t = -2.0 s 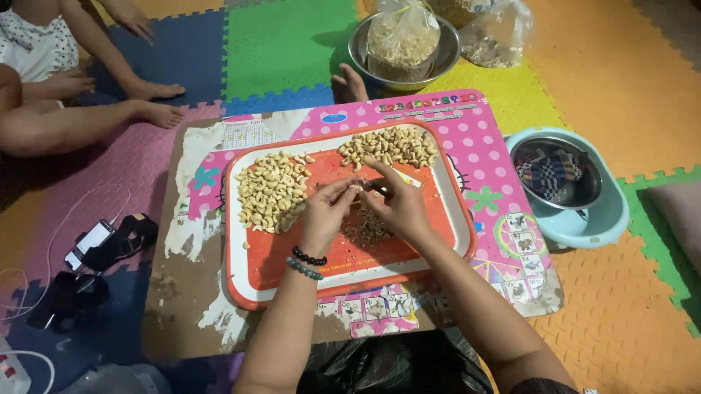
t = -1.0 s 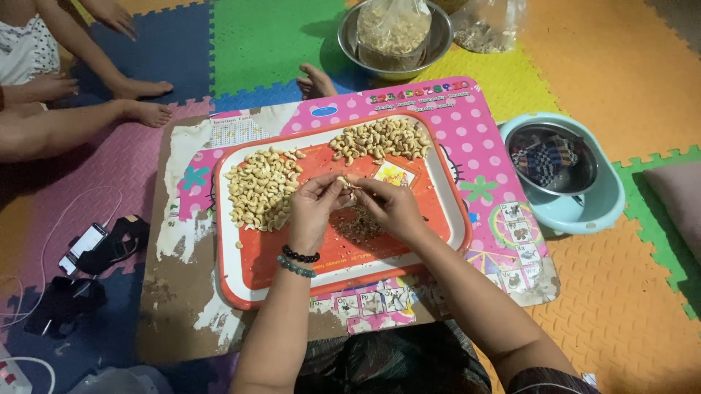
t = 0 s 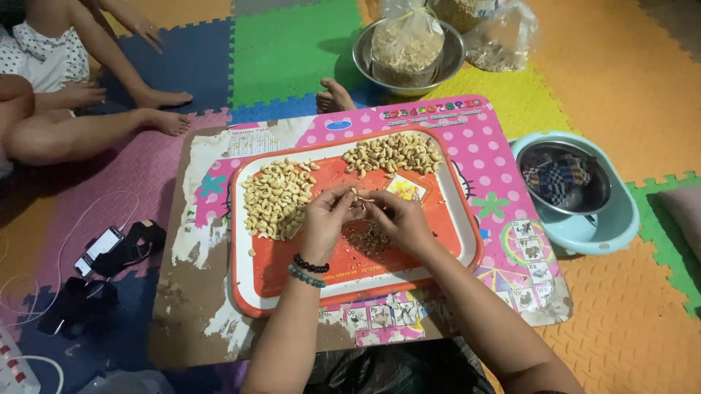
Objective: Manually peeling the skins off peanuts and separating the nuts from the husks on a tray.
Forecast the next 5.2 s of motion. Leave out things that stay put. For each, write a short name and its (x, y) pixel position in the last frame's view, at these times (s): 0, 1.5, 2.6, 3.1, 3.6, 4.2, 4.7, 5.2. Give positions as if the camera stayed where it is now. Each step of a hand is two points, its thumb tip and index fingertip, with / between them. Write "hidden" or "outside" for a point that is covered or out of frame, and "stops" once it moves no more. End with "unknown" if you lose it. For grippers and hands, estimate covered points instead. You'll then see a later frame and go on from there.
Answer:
small peeling knife: (370, 201) (379, 200) (380, 196) (379, 197) (381, 201) (379, 201) (391, 207) (445, 188)
left hand: (349, 195)/(351, 186) (362, 201)/(354, 189) (361, 197)/(356, 189) (361, 200)/(356, 193) (361, 201)/(358, 194) (358, 199)/(355, 185) (361, 205)/(353, 189) (333, 198)/(340, 174)
right hand: (368, 206)/(366, 196) (370, 202)/(372, 187) (373, 194)/(369, 185) (376, 198)/(372, 188) (377, 202)/(373, 190) (372, 204)/(369, 195) (372, 203)/(369, 193) (394, 178)/(389, 157)

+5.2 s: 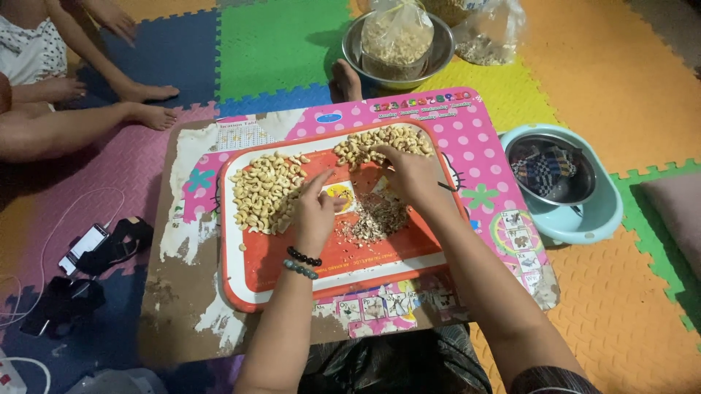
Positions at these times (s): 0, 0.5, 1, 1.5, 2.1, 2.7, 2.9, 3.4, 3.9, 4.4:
small peeling knife: (436, 182) (380, 189) (370, 190) stops
cashew nut: (371, 152) (360, 185) (350, 181) (349, 183) (348, 181) (347, 181) (347, 182) (347, 181) (347, 183) (350, 187)
left hand: (325, 193)/(332, 169) (356, 197)/(354, 183) (348, 187)/(348, 183) (347, 188)/(346, 179) (346, 189)/(343, 178) (346, 189)/(343, 181) (345, 190)/(343, 180) (345, 189)/(342, 177) (345, 190)/(342, 179) (342, 192)/(343, 185)
right hand: (385, 172)/(380, 151) (353, 188)/(366, 152) (361, 190)/(357, 172) (358, 192)/(356, 180) (360, 196)/(357, 187) (361, 192)/(358, 184) (361, 194)/(356, 186) (357, 197)/(354, 189) (358, 198)/(355, 192) (363, 193)/(357, 186)

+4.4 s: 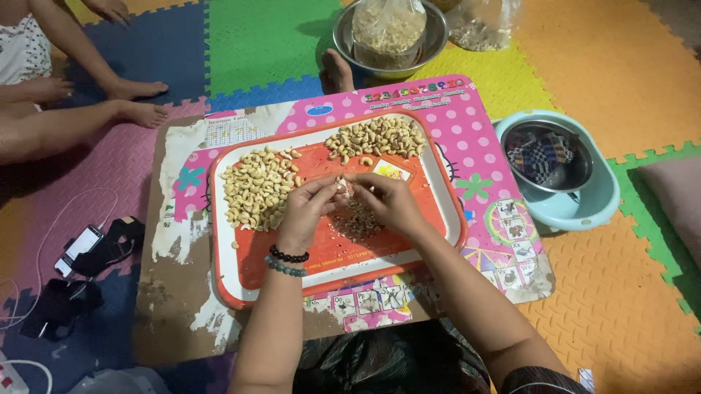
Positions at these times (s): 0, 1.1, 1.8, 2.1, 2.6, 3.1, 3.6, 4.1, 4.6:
small peeling knife: (365, 187) (380, 194) (365, 193) (379, 195) (361, 190) (377, 197) (370, 185) (360, 189) (362, 187)
left hand: (334, 187)/(335, 180) (344, 192)/(344, 187) (344, 196)/(341, 186) (342, 195)/(340, 185) stops

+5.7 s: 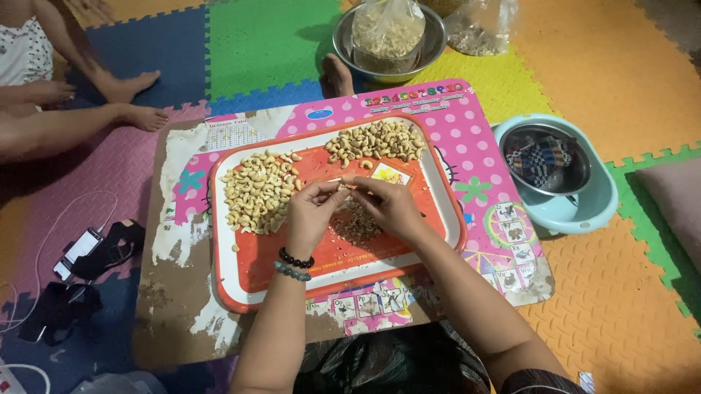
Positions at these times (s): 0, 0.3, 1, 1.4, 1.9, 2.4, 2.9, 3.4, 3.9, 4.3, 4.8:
small peeling knife: (359, 189) (366, 188) (360, 189) (361, 188) (366, 195) (364, 192) (371, 187) (372, 188) (368, 189) (361, 188) (376, 186)
left hand: (350, 193)/(341, 185) (348, 193)/(342, 186) (338, 183)/(337, 175) (343, 187)/(341, 178) (343, 192)/(344, 184) (342, 191)/(346, 182) (344, 192)/(348, 182) (342, 190)/(348, 182) stops

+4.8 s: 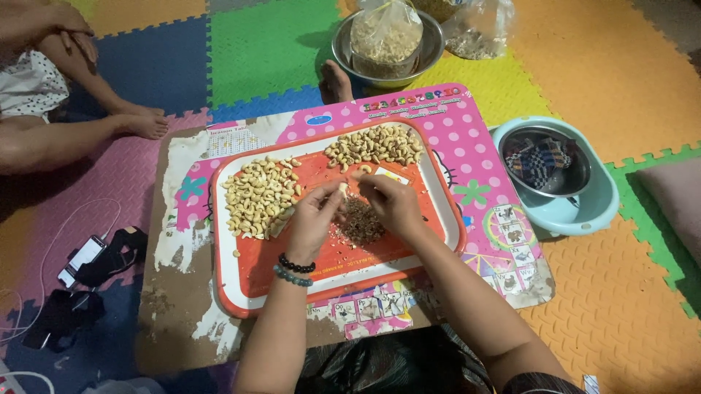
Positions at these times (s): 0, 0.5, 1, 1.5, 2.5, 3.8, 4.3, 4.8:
small peeling knife: (377, 190) (400, 169) (402, 167) (382, 183) (434, 161) (383, 185) (379, 188) (376, 190)
cashew nut with brown skin: hidden hidden hidden hidden (419, 153) (365, 187) (360, 191) (359, 192)
left hand: (340, 192)/(342, 183) (346, 177)/(351, 164) (356, 169)/(358, 159) (354, 188)/(347, 168) (324, 186)/(330, 168) (360, 190)/(361, 182) (354, 193)/(356, 185) (357, 196)/(356, 190)
right hand: (365, 188)/(358, 178) (387, 160)/(385, 150) (390, 158)/(385, 148) (368, 180)/(364, 170) (418, 158)/(430, 130) (364, 189)/(373, 157) (355, 194)/(374, 147) (356, 199)/(367, 153)

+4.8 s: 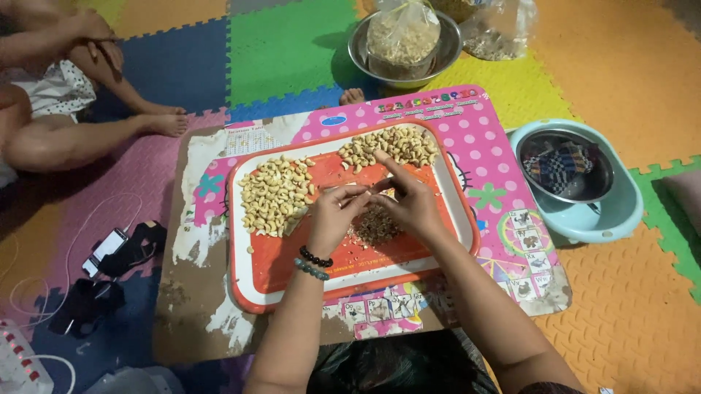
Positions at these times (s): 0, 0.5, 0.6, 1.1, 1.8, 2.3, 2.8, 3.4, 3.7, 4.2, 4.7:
cashew nut with brown skin: (370, 192) (366, 190) (366, 188) (359, 177) stops
left hand: (367, 196)/(366, 190) (365, 191)/(363, 187) (364, 187)/(363, 185) (354, 185)/(355, 175) stops
right hand: (367, 199)/(379, 153) (371, 192)/(376, 161) (371, 187)/(378, 160) (369, 191)/(369, 175) (367, 192)/(368, 182) stops

